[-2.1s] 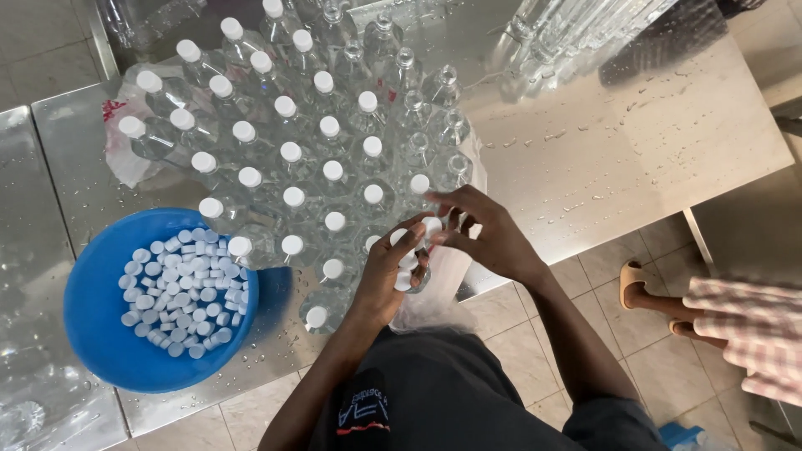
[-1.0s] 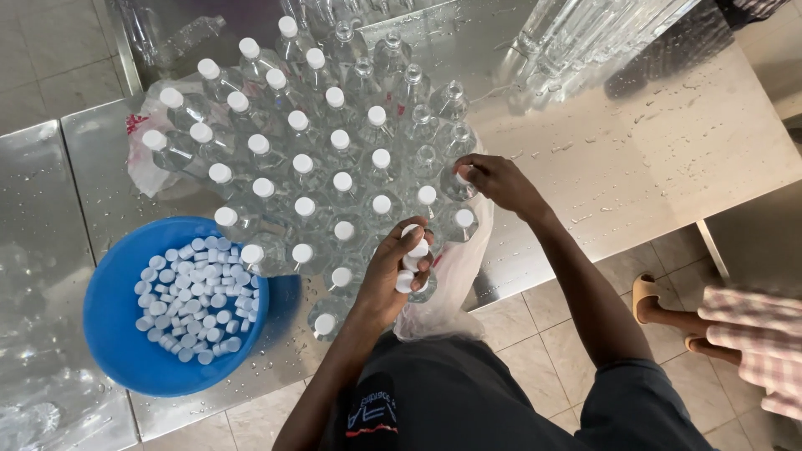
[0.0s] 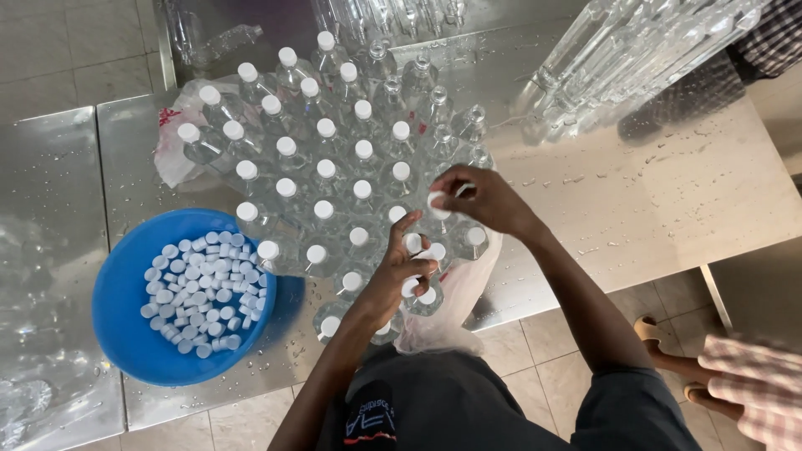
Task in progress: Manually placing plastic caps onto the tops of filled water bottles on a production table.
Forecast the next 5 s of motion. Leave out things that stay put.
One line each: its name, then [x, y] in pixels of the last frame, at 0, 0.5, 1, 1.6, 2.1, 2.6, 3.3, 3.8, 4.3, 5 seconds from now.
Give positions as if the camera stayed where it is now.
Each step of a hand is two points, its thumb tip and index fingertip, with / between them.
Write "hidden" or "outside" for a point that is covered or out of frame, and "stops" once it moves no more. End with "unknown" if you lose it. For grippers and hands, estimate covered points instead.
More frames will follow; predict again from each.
handful of white caps: [419, 261] [393, 257] [408, 243] [412, 252] [418, 240] [435, 247] [375, 258] [402, 257] [420, 251] hidden
white bottle cap: [437, 200] [450, 163] [452, 171] stops
white bottle cap: hidden hidden hidden hidden [427, 218] [438, 207] [453, 128] stops
white bottle cap: hidden hidden hidden hidden hidden hidden hidden hidden [442, 205] [485, 118]
left hand: [434, 263]/[419, 215] [394, 226]/[400, 234] [407, 211]/[406, 229] [417, 225]/[428, 210] [422, 216]/[433, 214] [441, 217]/[442, 208] [381, 244]/[372, 222] [415, 224]/[422, 206] [425, 200]/[431, 192] [396, 251]/[380, 207]
right hand: [433, 208]/[434, 192] [444, 171]/[441, 165] [443, 170]/[445, 148] [475, 155]/[477, 143] [481, 146]/[472, 150] [432, 213]/[421, 196] [443, 135]/[445, 121] [449, 129]/[446, 129] [430, 222]/[422, 197] [484, 108]/[476, 109]

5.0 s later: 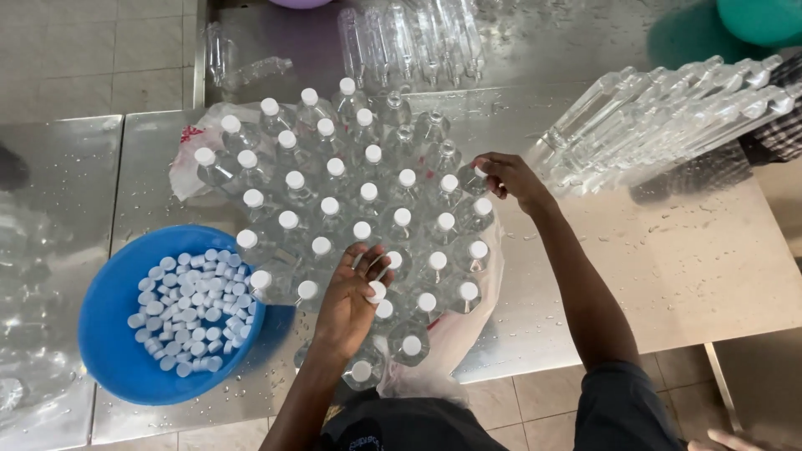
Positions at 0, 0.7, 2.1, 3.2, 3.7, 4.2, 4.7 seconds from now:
large handful of white caps: hidden hidden hidden [158, 329] [131, 337] [166, 329] [185, 297]
white bottle cap: [376, 292] hidden [460, 143] [450, 145] stops
white bottle cap: hidden hidden hidden [145, 308] [354, 168] [428, 102] [424, 115]
left hand: [375, 295]/[364, 249] [413, 274]/[387, 225] [219, 271]/[180, 265] [143, 298]/[154, 302] [104, 318]/[126, 310] [137, 311]/[156, 305] [159, 280]/[175, 268]
right hand: [480, 162]/[473, 162] [401, 286]/[384, 256] [454, 137]/[456, 126] [157, 305]/[158, 280] [358, 164]/[365, 148] [422, 105]/[430, 106] [430, 109]/[429, 110]

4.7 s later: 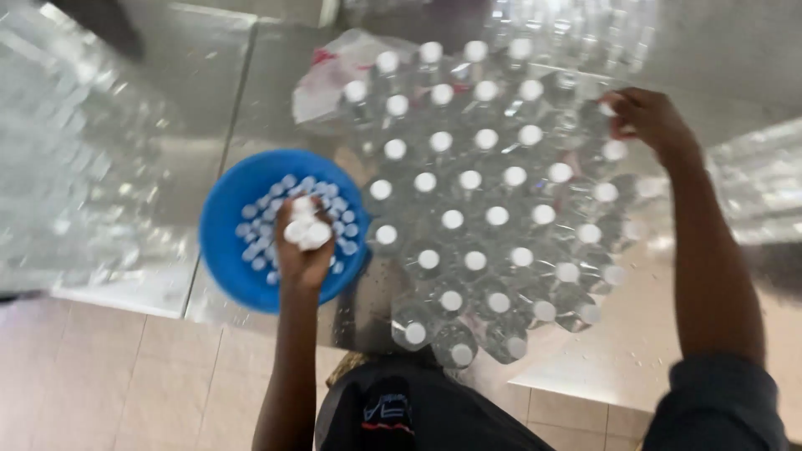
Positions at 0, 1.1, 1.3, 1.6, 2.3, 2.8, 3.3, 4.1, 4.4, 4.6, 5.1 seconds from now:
large handful of white caps: [306, 227] [308, 241] [306, 239] [309, 234] [346, 235] [308, 244] [273, 250] [254, 212] hidden hidden hidden
white bottle cap: hidden hidden hidden hidden [347, 244] [564, 82] [577, 66] hidden hidden hidden hidden
left hand: [287, 203]/[303, 196] [293, 214]/[304, 211] [293, 214]/[301, 210] [295, 211]/[304, 207] [341, 203]/[356, 206] [293, 222]/[302, 218] [256, 230]/[264, 226] [262, 211]/[250, 205] [314, 213]/[268, 180] [323, 216]/[293, 186] [331, 257]/[327, 230]
right hand: [609, 101]/[602, 101] [564, 112]/[575, 99] [578, 104]/[580, 107] [577, 117]/[576, 112] [333, 261]/[338, 233] [559, 84]/[553, 74] [579, 62]/[573, 61] [591, 60]/[612, 37] [614, 190]/[624, 161] [708, 328]/[720, 306] outside

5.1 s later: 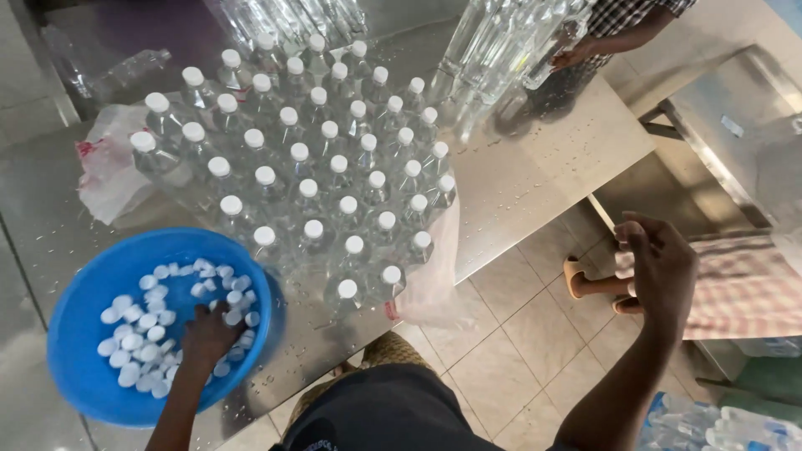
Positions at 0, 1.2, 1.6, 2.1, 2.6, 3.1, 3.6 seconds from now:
blue basin of white caps: [160, 326] [160, 326] [171, 327] [165, 371] [247, 426] [597, 249] [552, 203]
left hand: [247, 316]/[225, 300] [213, 397]/[153, 446] [187, 396]/[173, 390] outside unknown
right hand: [628, 227]/[620, 216] [472, 201]/[481, 190] [468, 217]/[465, 208] [310, 408]/[303, 367] outside/[392, 350] [672, 298]/[668, 265] [587, 237]/[591, 220]

